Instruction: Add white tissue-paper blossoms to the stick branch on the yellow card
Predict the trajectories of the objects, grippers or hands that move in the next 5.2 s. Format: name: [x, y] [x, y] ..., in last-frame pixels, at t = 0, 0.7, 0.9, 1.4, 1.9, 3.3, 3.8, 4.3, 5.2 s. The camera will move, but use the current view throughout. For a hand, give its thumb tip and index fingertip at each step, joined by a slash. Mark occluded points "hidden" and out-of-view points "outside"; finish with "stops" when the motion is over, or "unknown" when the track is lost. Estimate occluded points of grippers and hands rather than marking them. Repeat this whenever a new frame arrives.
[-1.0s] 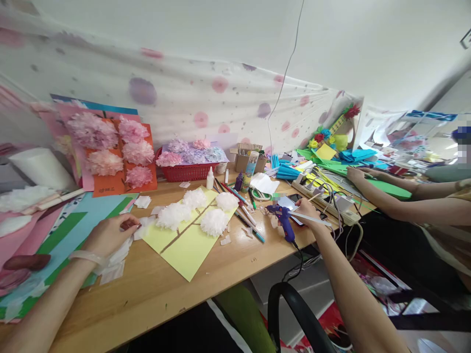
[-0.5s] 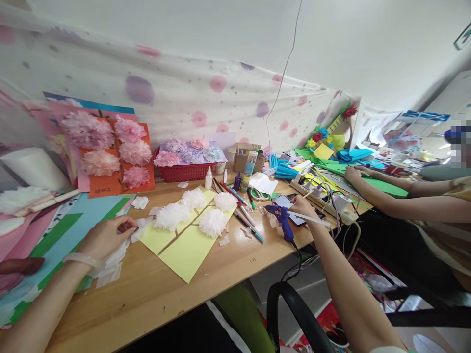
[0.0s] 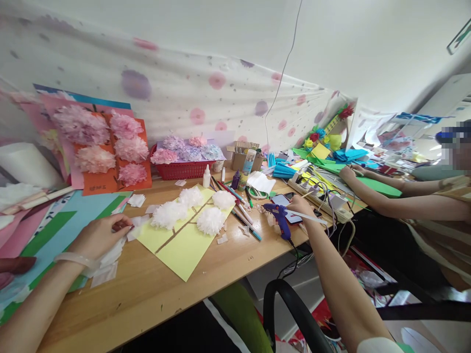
thin wooden stick: [307, 194] [349, 204] [295, 228] [213, 223] [244, 218] [216, 229] [208, 223] [204, 220] [206, 213]
small white tissue-paper piece: hidden hidden hidden hidden hidden [177, 228] [180, 215] hidden hidden
left hand: [130, 226]/[130, 230] [121, 206]/[125, 207] [187, 233]/[188, 242] [206, 257]/[194, 286] [8, 241]/[7, 252] [173, 225]/[173, 223] [174, 216]/[176, 213] [176, 222]/[171, 206] [171, 233]/[156, 204]
right hand: [285, 208]/[288, 208] [342, 174]/[336, 180] [272, 203]/[264, 213] [193, 223]/[207, 234] [230, 194]/[225, 230] [210, 215]/[203, 234] [205, 213]/[195, 227] [199, 211]/[193, 229] [210, 197]/[200, 214]

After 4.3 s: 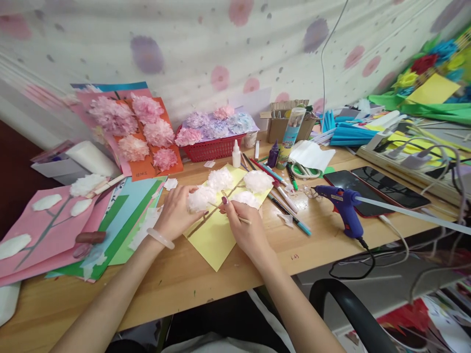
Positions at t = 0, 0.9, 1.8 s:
thin wooden stick: [230, 213] [233, 202] [240, 220]
left hand: [205, 209]/[199, 191] [202, 219]/[186, 189] [199, 210]/[196, 188]
right hand: [225, 200]/[221, 218] [237, 183]/[228, 202] [232, 213]/[232, 216]

